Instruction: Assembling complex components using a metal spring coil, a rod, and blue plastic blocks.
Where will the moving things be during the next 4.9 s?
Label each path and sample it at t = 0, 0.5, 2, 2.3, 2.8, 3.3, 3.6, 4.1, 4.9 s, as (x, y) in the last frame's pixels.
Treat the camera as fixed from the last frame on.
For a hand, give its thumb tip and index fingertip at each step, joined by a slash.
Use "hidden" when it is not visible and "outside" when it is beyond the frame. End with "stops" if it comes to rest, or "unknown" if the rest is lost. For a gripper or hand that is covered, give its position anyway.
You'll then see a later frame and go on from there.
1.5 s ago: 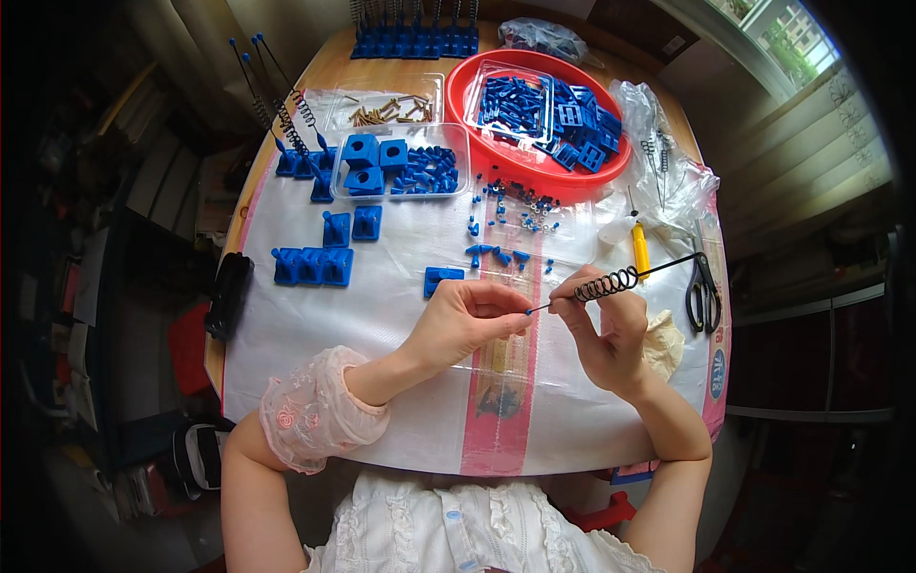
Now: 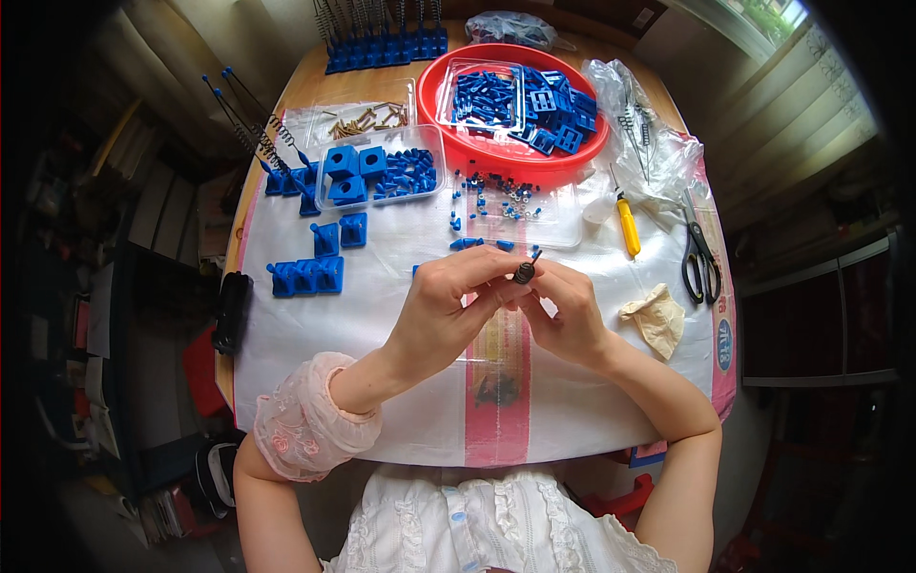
crumpled beige tissue: (655, 318) (655, 318) (558, 357) (559, 358) (551, 360) stops
right hand: (514, 295)/(509, 277) (661, 283)/(662, 277) (530, 305)/(536, 301) (530, 302)/(532, 292) (523, 304)/(524, 294) (515, 308)/(516, 297) stops

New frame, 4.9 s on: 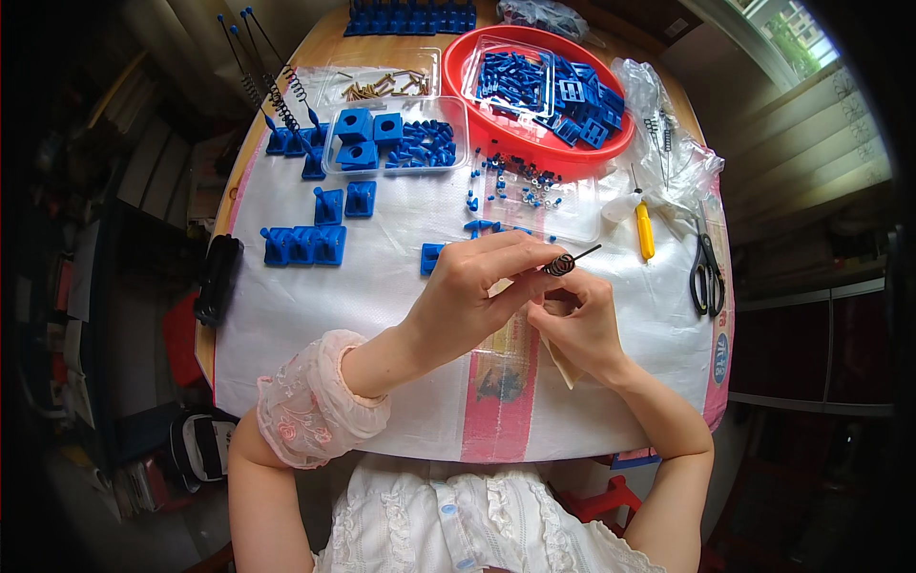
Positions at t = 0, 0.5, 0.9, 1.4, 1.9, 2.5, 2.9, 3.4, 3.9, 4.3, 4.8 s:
crumpled beige tissue: (563, 362) (567, 353) (569, 353) (568, 355) (557, 363) (564, 359) (565, 351) (559, 339) (572, 357) (595, 341) (620, 322)
right hand: (529, 301)/(533, 295) (535, 292)/(537, 284) (534, 300)/(531, 286) (532, 304)/(532, 295) (528, 300)/(529, 293) (529, 299)/(535, 293) (536, 293)/(537, 281) (538, 283)/(530, 280) (539, 292)/(532, 288) (537, 296)/(533, 291) (608, 277)/(607, 270)

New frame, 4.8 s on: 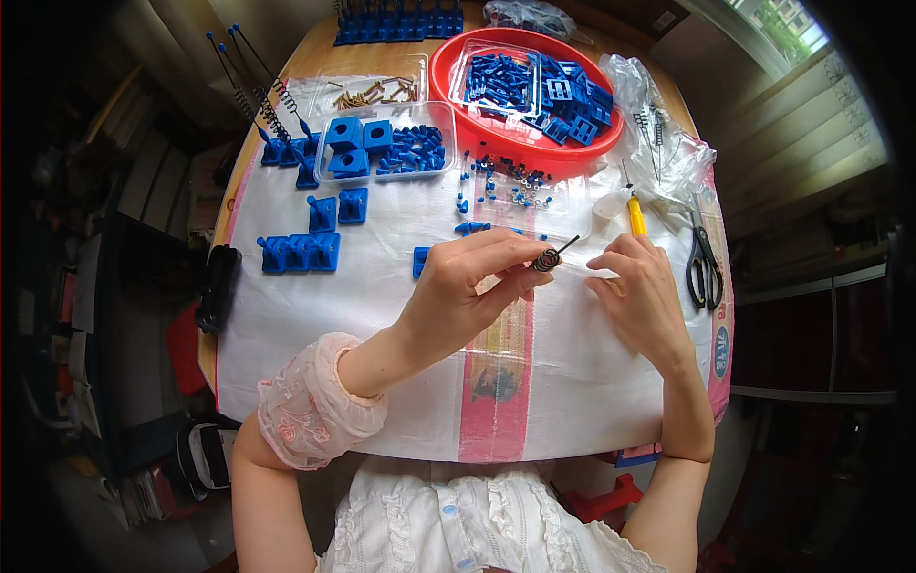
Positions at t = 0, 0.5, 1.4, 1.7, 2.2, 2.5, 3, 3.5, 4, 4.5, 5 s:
crumpled beige tissue: (615, 319) (637, 301) stops
left hand: (541, 277)/(551, 262) (537, 279)/(547, 263) (493, 296)/(506, 237) (507, 336)/(457, 347) (509, 357)/(457, 359) (508, 363)/(457, 361) unknown
right hand: (602, 274)/(600, 267) (526, 288)/(525, 281) (523, 283)/(524, 279) (524, 284)/(528, 282) stops

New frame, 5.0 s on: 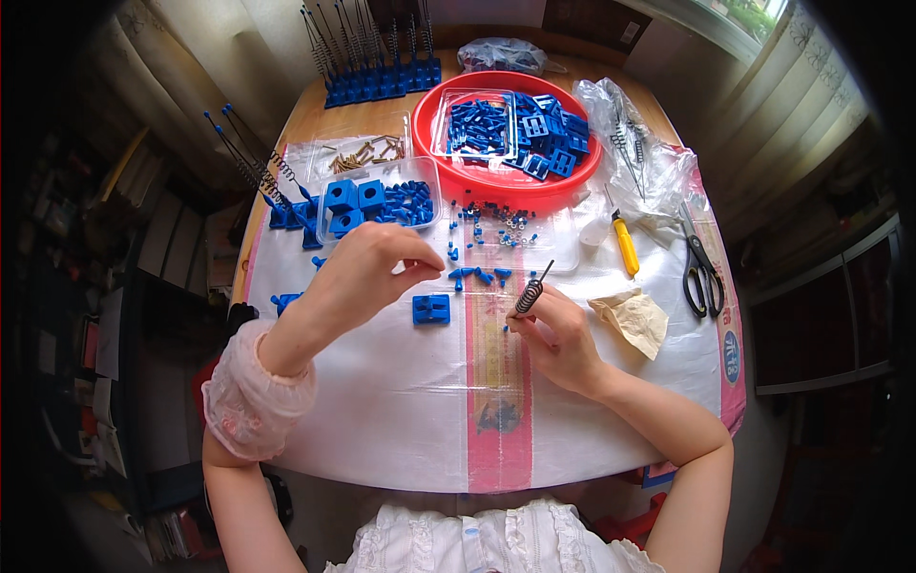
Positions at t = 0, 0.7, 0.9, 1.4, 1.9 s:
small blue plastic cone connector: hidden (478, 260) (517, 219) (540, 231) (544, 228)
left hand: (435, 273)/(435, 272) (472, 267)/(487, 254) (508, 230)/(522, 206) (534, 237)/(549, 217) (540, 235)/(553, 212)

